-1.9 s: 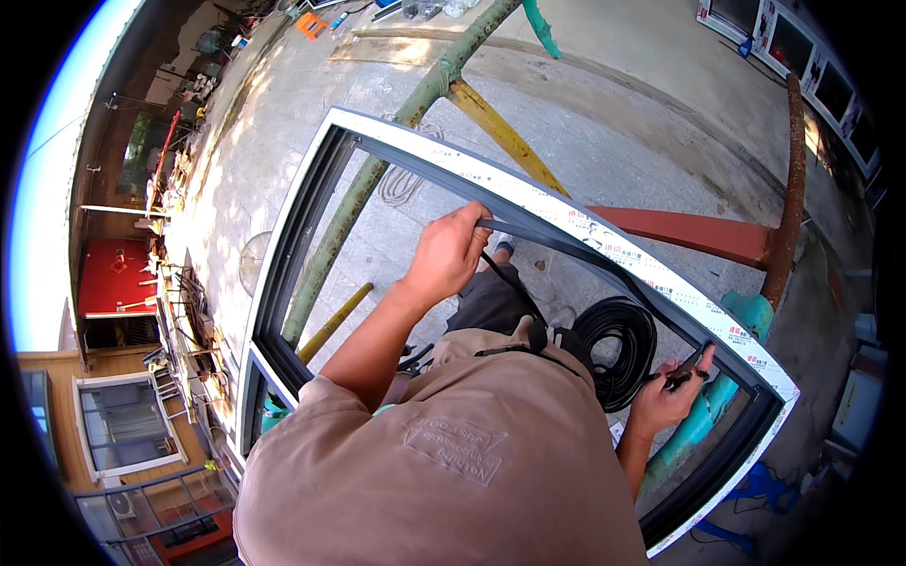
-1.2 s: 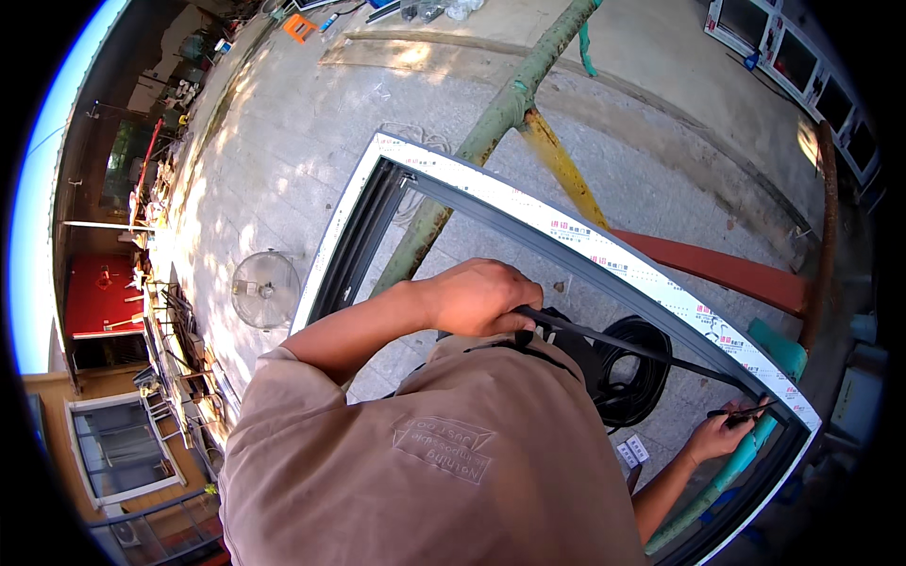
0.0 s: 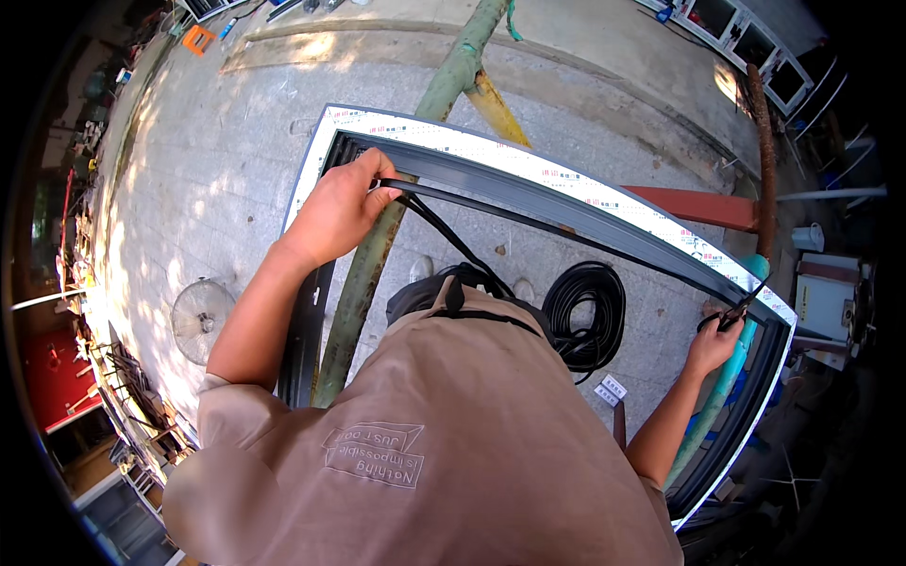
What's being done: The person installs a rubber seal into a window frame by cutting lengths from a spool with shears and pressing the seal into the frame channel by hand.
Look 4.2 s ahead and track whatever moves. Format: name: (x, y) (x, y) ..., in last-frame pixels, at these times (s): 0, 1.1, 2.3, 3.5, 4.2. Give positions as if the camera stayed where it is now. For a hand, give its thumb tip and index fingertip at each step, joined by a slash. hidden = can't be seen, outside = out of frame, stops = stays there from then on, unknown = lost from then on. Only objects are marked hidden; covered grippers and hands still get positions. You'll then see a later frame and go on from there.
black metal shears: (738, 308) (731, 305) (700, 305) (704, 304) (703, 297)
black rubber seal strip: (552, 229) (583, 243) (602, 249) (603, 247) (600, 235)
left hand: (396, 193)/(384, 183) (352, 176)/(355, 174) (361, 158)/(361, 158) (370, 158)/(368, 158) (363, 153)/(362, 152)
right hand: (719, 311)/(737, 309) (712, 310)/(730, 307) (703, 283)/(694, 282) (704, 282)/(697, 285) (695, 275)/(689, 279)

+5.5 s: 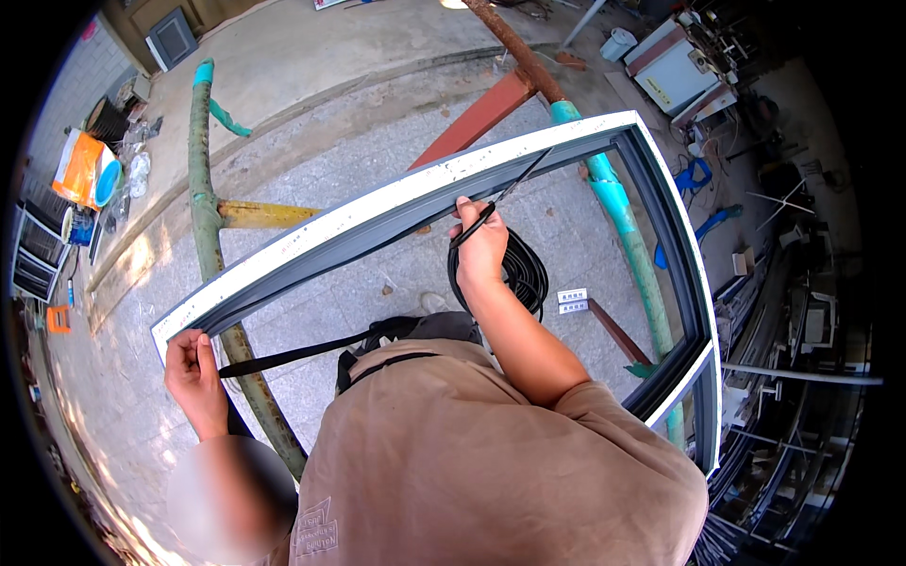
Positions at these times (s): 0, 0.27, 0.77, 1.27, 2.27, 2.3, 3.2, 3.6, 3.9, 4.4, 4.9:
black metal shears: (493, 205) (493, 207) (476, 214) (465, 222) (436, 229) (436, 229) (493, 203) (503, 203) (519, 195) (537, 190) (554, 182)
black rubber seal strip: (379, 243) (380, 244) (376, 246) (373, 247) (357, 256) (357, 256) (369, 248) (372, 244) (375, 242) stops
right hand: (463, 199)/(466, 210) (459, 200)/(463, 210) (438, 208)/(442, 216) (419, 218)/(429, 225) (392, 232)/(401, 239) (393, 232)/(402, 238) (456, 196)/(464, 204) (470, 189)/(475, 201) (487, 183)/(493, 192) (509, 175)/(511, 183) (529, 168)/(528, 174)

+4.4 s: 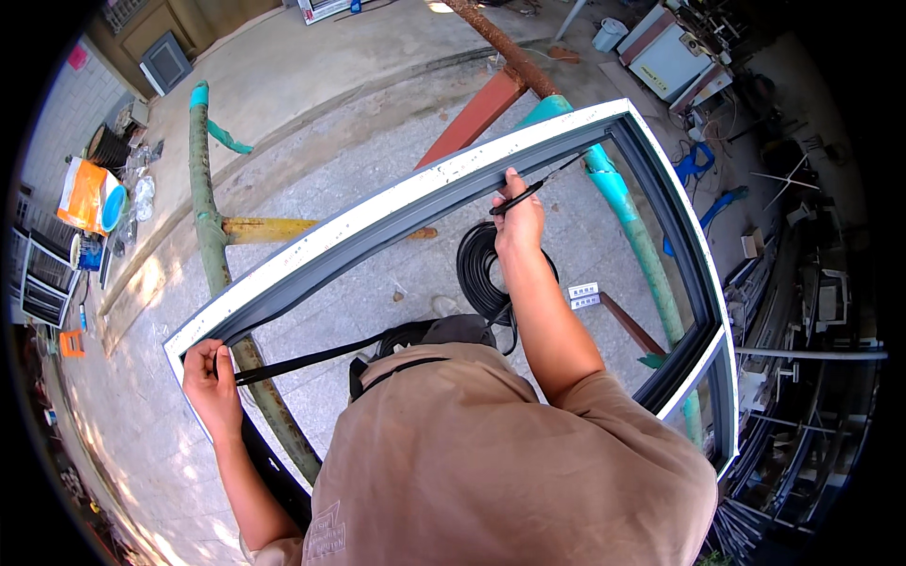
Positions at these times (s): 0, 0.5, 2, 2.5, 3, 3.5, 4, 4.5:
black metal shears: (535, 185) (552, 176) (228, 350) (220, 309) (209, 239) (221, 210) (237, 193) (245, 183)
black rubber seal strip: (379, 245) (382, 244) (329, 270) (248, 324) (335, 282) (347, 262) (355, 260) (358, 257)
left hand: (219, 348)/(218, 347) (219, 347)/(219, 347) (266, 376)/(250, 378) (279, 387)/(297, 378) (210, 384)/(203, 379) (211, 363)/(213, 367) (209, 360)/(212, 362) (206, 360)/(208, 361)
right hand: (506, 172)/(509, 181) (526, 164)/(526, 171) (267, 361)/(259, 339) (245, 348)/(240, 327) (233, 278)/(239, 257) (237, 245)/(248, 227) (232, 231)/(249, 217) (232, 217)/(247, 212)

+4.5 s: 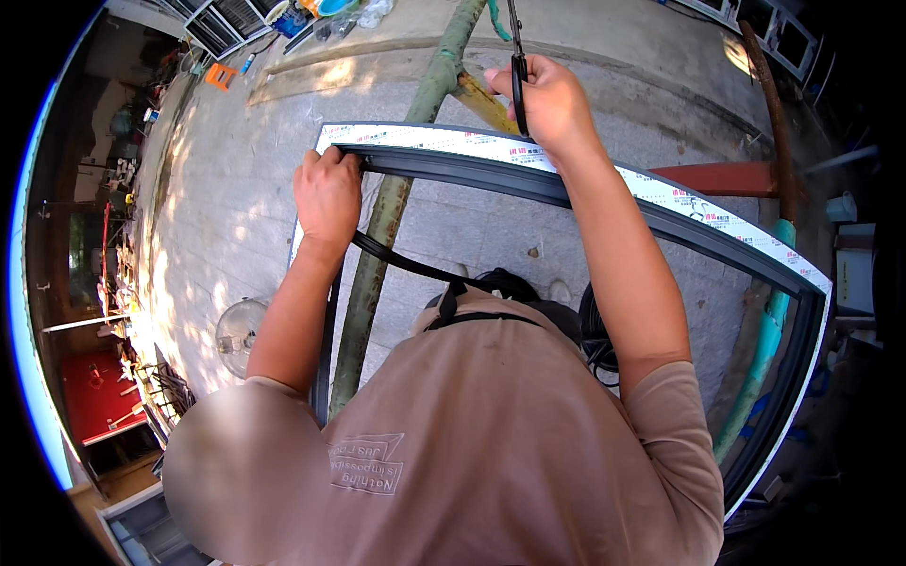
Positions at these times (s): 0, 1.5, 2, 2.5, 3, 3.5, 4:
black metal shears: (518, 59) (507, 61) (505, 61) (505, 62) (452, 195) (457, 246) (457, 257)
left hand: (351, 166)/(351, 169) (353, 167)/(351, 173) (352, 165)/(349, 172) (353, 165)/(349, 171) (351, 174)/(344, 174) (356, 186)/(353, 186) (355, 191)/(350, 190)
right hand: (485, 75)/(499, 83) (476, 79)/(501, 91) (476, 80)/(502, 93) (475, 81)/(503, 93) (439, 242)/(457, 227) (448, 277)/(475, 276) (441, 278)/(469, 278)

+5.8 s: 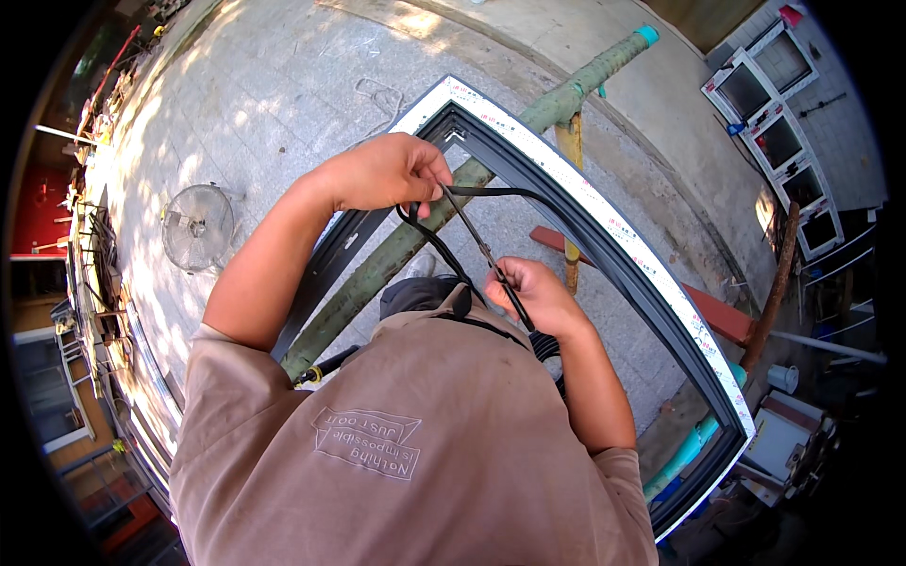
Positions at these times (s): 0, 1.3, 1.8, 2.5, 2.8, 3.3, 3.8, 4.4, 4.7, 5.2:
black metal shears: (488, 256) (486, 255) (486, 255) (486, 255) (485, 255) (493, 254) (573, 225) (657, 182) (675, 188) (678, 189)
left hand: (433, 194)/(443, 192) (430, 207)/(439, 204) (429, 208)/(439, 204) (431, 205)/(441, 201) (430, 207)/(441, 203) (430, 202)/(453, 173) (444, 162)/(447, 138) (485, 182)/(479, 144) (479, 187)/(472, 154) (477, 192)/(473, 156)
right hand: (478, 289)/(490, 293) (479, 289)/(499, 293) (478, 289)/(496, 290) (474, 285)/(492, 289) (473, 287)/(494, 290) (478, 289)/(505, 287) (540, 255)/(561, 262) (627, 191)/(633, 212) (654, 191)/(644, 211) (658, 202)/(647, 218)

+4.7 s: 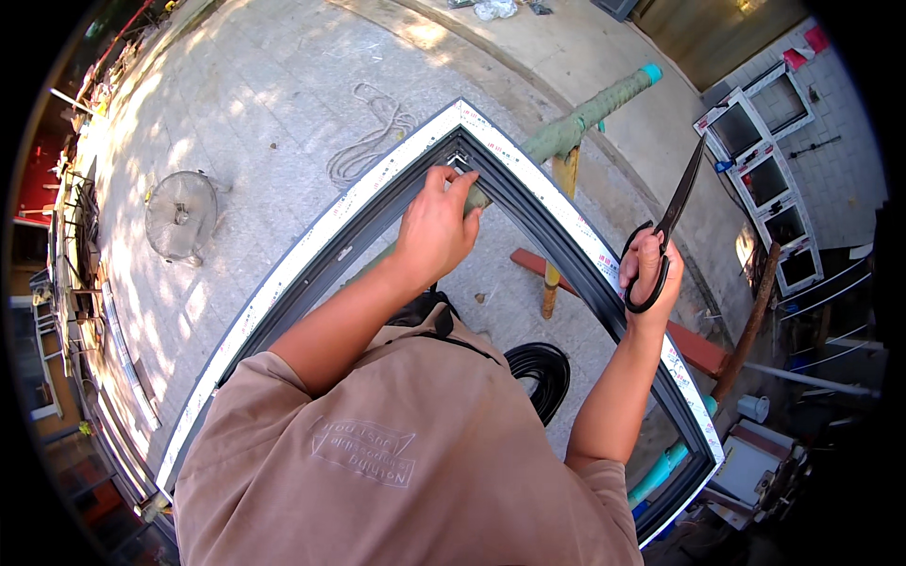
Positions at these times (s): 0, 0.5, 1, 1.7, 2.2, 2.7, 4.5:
black metal shears: (665, 231) (668, 232) (673, 241) (633, 254) (423, 254) hidden hidden
left hand: (475, 212)/(472, 178) (474, 216)/(473, 180) (476, 220)/(480, 183) (484, 240)/(486, 223) (436, 230)/(449, 257) (464, 262)/(466, 281) (471, 265)/(474, 275)
right hand: (645, 232)/(633, 250) (648, 244)/(636, 256) (654, 256)/(641, 259) (584, 265)/(610, 263) (490, 254)/(495, 236) (479, 189)/(486, 177) (481, 192)/(480, 182)

